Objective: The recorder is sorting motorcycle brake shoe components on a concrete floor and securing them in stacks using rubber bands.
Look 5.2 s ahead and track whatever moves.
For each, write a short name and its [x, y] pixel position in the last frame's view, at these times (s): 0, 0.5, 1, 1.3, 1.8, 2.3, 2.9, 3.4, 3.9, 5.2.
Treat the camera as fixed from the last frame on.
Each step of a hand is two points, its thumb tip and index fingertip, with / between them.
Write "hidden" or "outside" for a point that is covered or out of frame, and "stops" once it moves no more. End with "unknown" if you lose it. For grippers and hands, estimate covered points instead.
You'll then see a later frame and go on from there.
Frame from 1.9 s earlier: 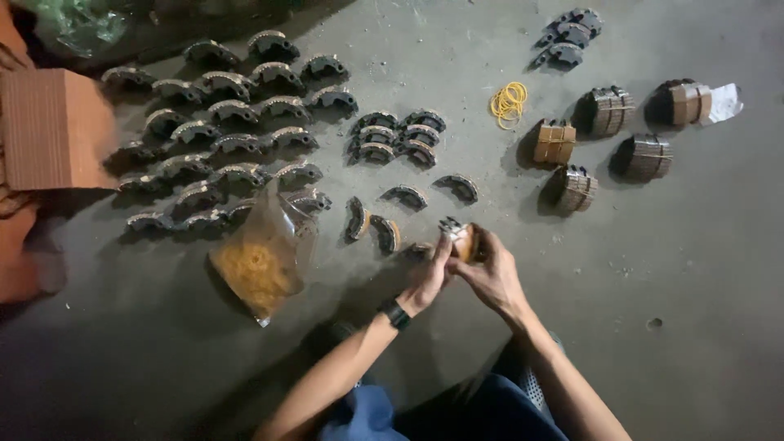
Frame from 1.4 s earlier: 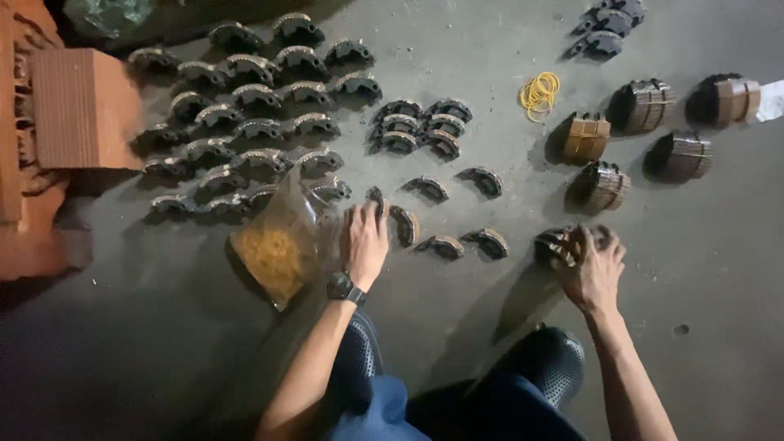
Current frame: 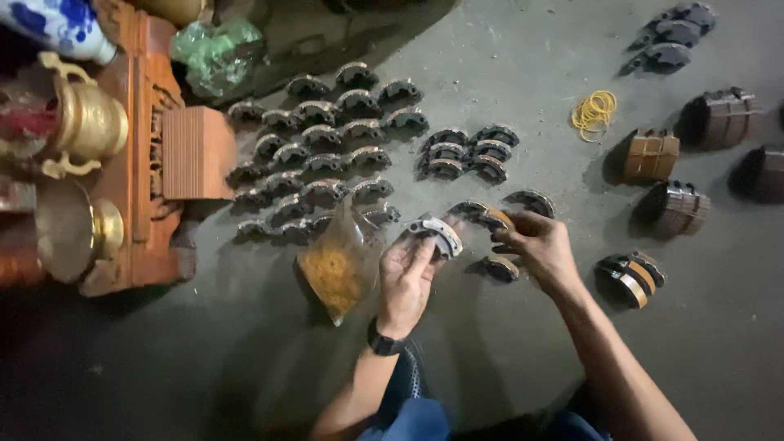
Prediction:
curved brake shoe with tan lining: [436, 235] [456, 233] [444, 230] [461, 235] [467, 243] [472, 245] [471, 248] [465, 242] [473, 248] [460, 266]
curved brake shoe with tan lining: [495, 222] [483, 218] [500, 214] [551, 209] [521, 217] [491, 225] [486, 224] [464, 238] stops
curved brake shoe with tan lining: [500, 266] [500, 266] [500, 266] [500, 266] [500, 266] [500, 266] [500, 266] [502, 260] [482, 235] [508, 243]
left hand: [430, 239]/[442, 225] [439, 238]/[452, 221] [444, 230]/[440, 221] [453, 234]/[443, 226] [458, 227]/[471, 229] [448, 241]/[469, 237] [447, 239]/[469, 226] [440, 235]/[457, 217] [445, 237]/[469, 242] [463, 253]/[468, 258]
right hand: [499, 233]/[500, 216] [498, 242]/[485, 210] [515, 221]/[504, 202] [565, 216]/[565, 206] [522, 229]/[528, 218] [496, 240]/[507, 218] [502, 235]/[500, 222] [510, 283]/[513, 257] [495, 249]/[493, 228] [505, 256]/[513, 236]

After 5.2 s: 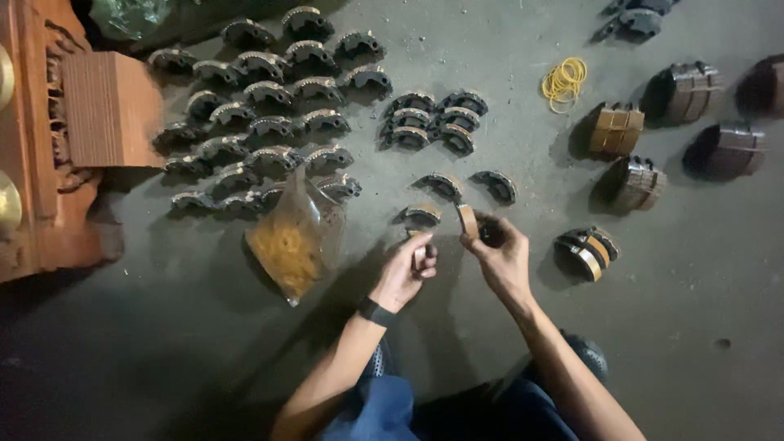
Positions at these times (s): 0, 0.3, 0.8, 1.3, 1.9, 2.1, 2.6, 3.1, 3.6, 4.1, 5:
curved brake shoe with tan lining: [419, 249] [412, 244] [410, 240] [423, 243] [425, 244] [419, 240] [416, 241] [351, 231] [390, 233] [396, 236] [406, 239]
curved brake shoe with tan lining: [418, 216] [418, 216] [418, 216] [418, 216] [418, 216] [418, 216] [418, 216] [412, 215] [454, 232] stops
curved brake shoe with tan lining: [437, 186] [437, 186] [455, 213] [455, 238] [454, 243] [450, 238] [446, 239] [382, 225] [421, 230] [427, 233] [433, 237]
curved brake shoe with tan lining: [468, 222] [426, 242] [424, 235] [438, 240] [440, 242] [435, 238] [431, 239] [365, 228] [405, 231] [413, 235] [421, 238]
curved brake shoe with tan lining: [518, 245] [518, 245] [518, 245] [518, 245] [501, 244] [484, 236] [460, 240] [394, 225] [437, 231] [443, 233] [447, 234]
left hand: [423, 234]/[427, 239] [421, 235]/[426, 230] [438, 247]/[434, 226] [450, 256]/[445, 240] [448, 257]/[448, 246] [446, 252]/[447, 239] [443, 251]/[440, 238] [393, 237]/[389, 225] [430, 244]/[427, 233] [433, 249]/[430, 236] [428, 257]/[425, 245]
right hand: [465, 236]/[474, 215] [447, 236]/[445, 216] [454, 228]/[468, 217] [444, 262]/[462, 236] [508, 259]/[521, 242] [478, 253]/[490, 242] [456, 259]/[467, 240] [429, 231]/[423, 204] [440, 255]/[460, 233] stops

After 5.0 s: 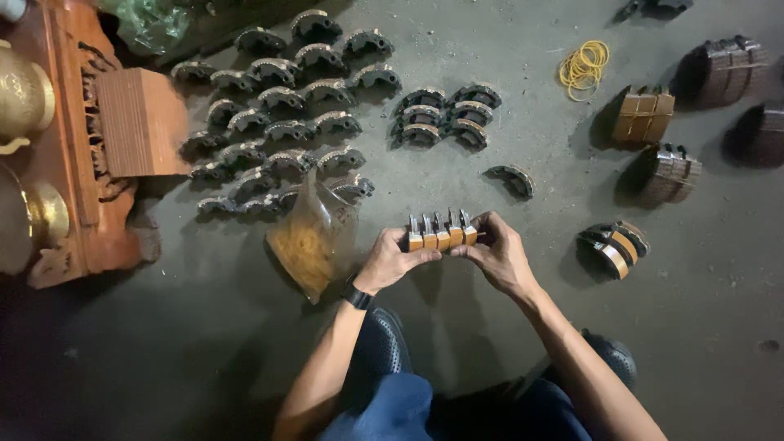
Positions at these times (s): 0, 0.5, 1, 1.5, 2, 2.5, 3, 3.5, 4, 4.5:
curved brake shoe with tan lining: [414, 238] [418, 227] [418, 215] [424, 224] [423, 228] [417, 229] [419, 234] [421, 240] [414, 232] [404, 229]
curved brake shoe with tan lining: [469, 232] [474, 225] [497, 215] [453, 222] [451, 226] [447, 228] [450, 233] [451, 239] [444, 235] [436, 228]
curved brake shoe with tan lining: [442, 235] [447, 225] [447, 201] [441, 196] stops
curved brake shoe with tan lining: [511, 179] [511, 179] [511, 179] [511, 179] [506, 192] [463, 230] [464, 234] [465, 237] [458, 233] [503, 190]
curved brake shoe with tan lining: [429, 236] [433, 225] [433, 212] [439, 222] [438, 227] [432, 227] [435, 232] [436, 238] [429, 232] [420, 230]
curved brake shoe with tan lining: [456, 233] [461, 224] [481, 210] [481, 197] stops
left hand: [437, 256]/[434, 243] [442, 240]/[444, 229] [442, 222]/[437, 210] [450, 236]/[448, 225] [450, 238]/[447, 226] [447, 237]/[446, 228] [448, 243]/[447, 232] [442, 261]/[441, 243] [444, 243]/[444, 229] [431, 221]/[439, 212]
right hand: [454, 251]/[471, 232] [457, 242]/[478, 225] [466, 226]/[486, 212] [461, 243]/[459, 220] [519, 199]/[532, 192] [453, 252]/[470, 230] [452, 253]/[471, 232] [453, 258]/[469, 237] [457, 255]/[467, 236] [519, 199]/[524, 189]

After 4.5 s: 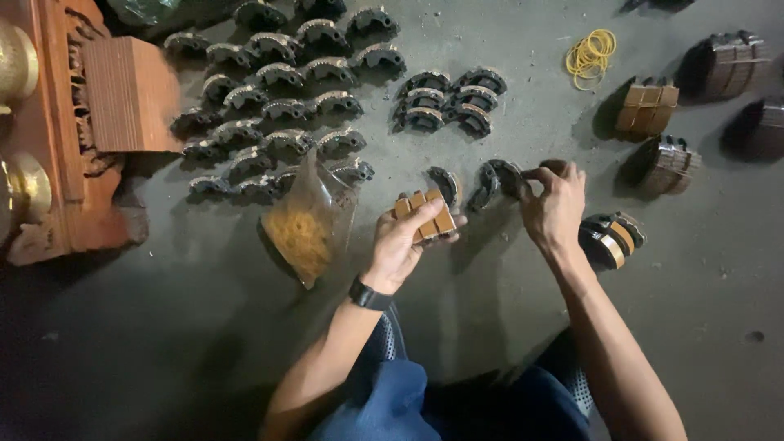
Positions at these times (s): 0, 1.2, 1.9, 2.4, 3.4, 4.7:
curved brake shoe with tan lining: [404, 213] [421, 223] [408, 229] [411, 246] [413, 228] [387, 213]
curved brake shoe with tan lining: [439, 212] [457, 211] [457, 216] [486, 215] [514, 198] [468, 210]
curved brake shoe with tan lining: [421, 214] [440, 216] [435, 219] [461, 218] [441, 240] [426, 220]
left hand: [433, 205]/[441, 196] [412, 188]/[444, 194] [401, 198]/[453, 199] [392, 216]/[442, 212] [421, 243]/[461, 220] [432, 222]/[428, 211]
right hand: [523, 184]/[529, 174] [468, 203]/[461, 192] [471, 207]/[468, 199] [463, 247]/[487, 192] [544, 209]/[526, 187] [495, 214]/[478, 195]

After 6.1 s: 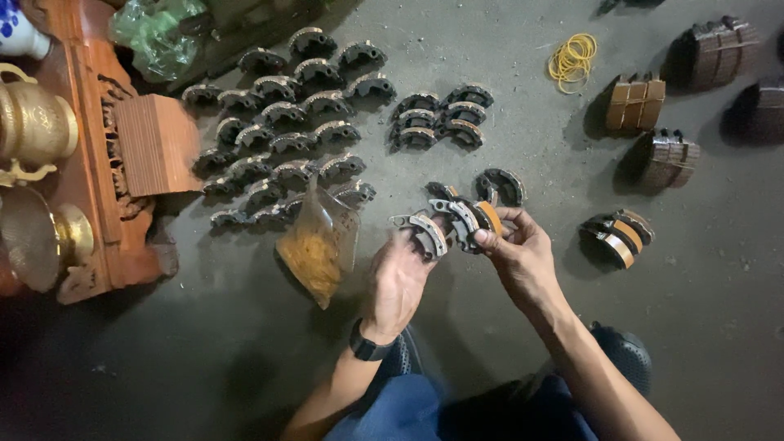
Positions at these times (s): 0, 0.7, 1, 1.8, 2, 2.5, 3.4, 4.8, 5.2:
curved brake shoe with tan lining: [424, 235] [444, 253] [451, 258] [443, 263] [447, 263] [429, 256] [409, 244] [419, 246] [413, 243]
curved brake shoe with tan lining: [485, 219] [481, 231] [482, 224] [472, 231] [474, 232] [452, 219] [425, 203] [431, 205] [427, 200]
curved brake shoe with tan lining: [462, 223] [459, 240] [461, 241] [457, 246] [462, 249] [439, 237] [419, 223] [427, 225] [421, 222]
curved brake shoe with tan lining: [611, 247] [611, 247] [611, 247] [611, 247] [611, 247] [623, 259] [426, 268] [409, 272] [406, 271]
curved brake shoe with tan lining: [625, 234] [625, 234] [625, 234] [625, 234] [625, 234] [625, 234] [625, 234] [591, 255] [451, 253]
left hand: [395, 232]/[430, 214] [442, 239]/[453, 233] [459, 245]/[463, 237] [450, 243]/[462, 234] [432, 239]/[461, 229] [372, 240]/[432, 224] [347, 256]/[405, 241] [344, 251]/[395, 237] [341, 250]/[406, 219]
right hand: [479, 233]/[487, 210] [474, 243]/[489, 226] [480, 237]/[489, 220] [479, 239]/[486, 230] [484, 237]/[489, 220] [632, 281]/[652, 275] [440, 290]/[450, 259] [588, 264]/[606, 245] [453, 264]/[479, 226]

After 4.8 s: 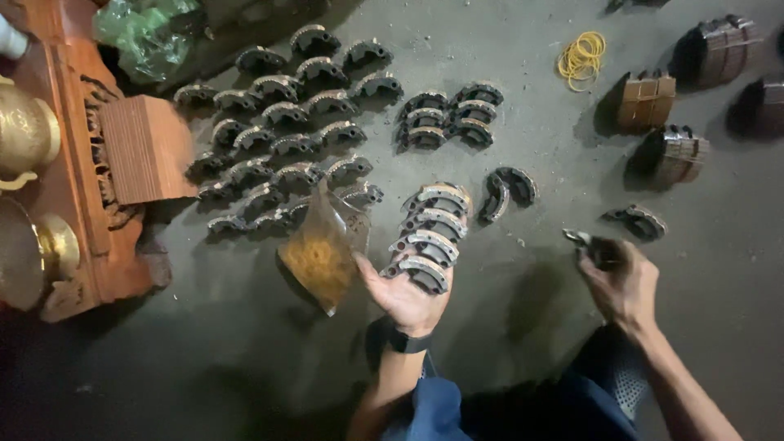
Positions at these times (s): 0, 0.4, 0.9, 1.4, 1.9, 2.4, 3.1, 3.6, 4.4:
curved brake shoe with tan lining: [430, 244] [421, 242] [420, 244] [429, 234] [439, 243] [430, 243] [421, 248] [428, 254] [439, 265]
curved brake shoe with tan lining: [441, 202] [435, 197] [435, 200] [438, 190] [454, 198] [445, 197] [436, 203] [443, 207] [462, 219]
curved brake shoe with tan lining: [437, 222] [429, 219] [430, 222] [435, 212] [448, 221] [438, 220] [427, 226] [433, 229] [451, 243]
curved brake shoe with tan lining: [421, 271] [416, 270] [418, 274] [417, 256] [427, 270] [417, 267] [412, 273] [416, 278] [425, 287]
curved brake shoe with tan lining: [595, 247] [472, 248] [455, 257] [415, 290] [413, 294] [404, 292] [399, 299] [404, 303] [410, 311]
curved brake shoe with tan lining: [639, 220] [639, 220] [639, 220] [639, 220] [591, 224] [552, 227] [483, 232] [489, 234] [498, 208]
left hand: [352, 251]/[406, 235] [349, 250]/[413, 217] [348, 259]/[388, 223] [351, 256]/[393, 223] [351, 245]/[471, 222] [348, 242]/[450, 228] [347, 248]/[420, 237] [348, 251]/[426, 241] [353, 256]/[437, 246]
right hand: [589, 257]/[605, 238] [467, 260]/[493, 221] [451, 278]/[476, 232] [428, 303]/[438, 270] [570, 229]/[594, 205] [562, 234]/[570, 218] [501, 253]/[507, 229] [504, 253]/[508, 230] [508, 228]/[501, 197]

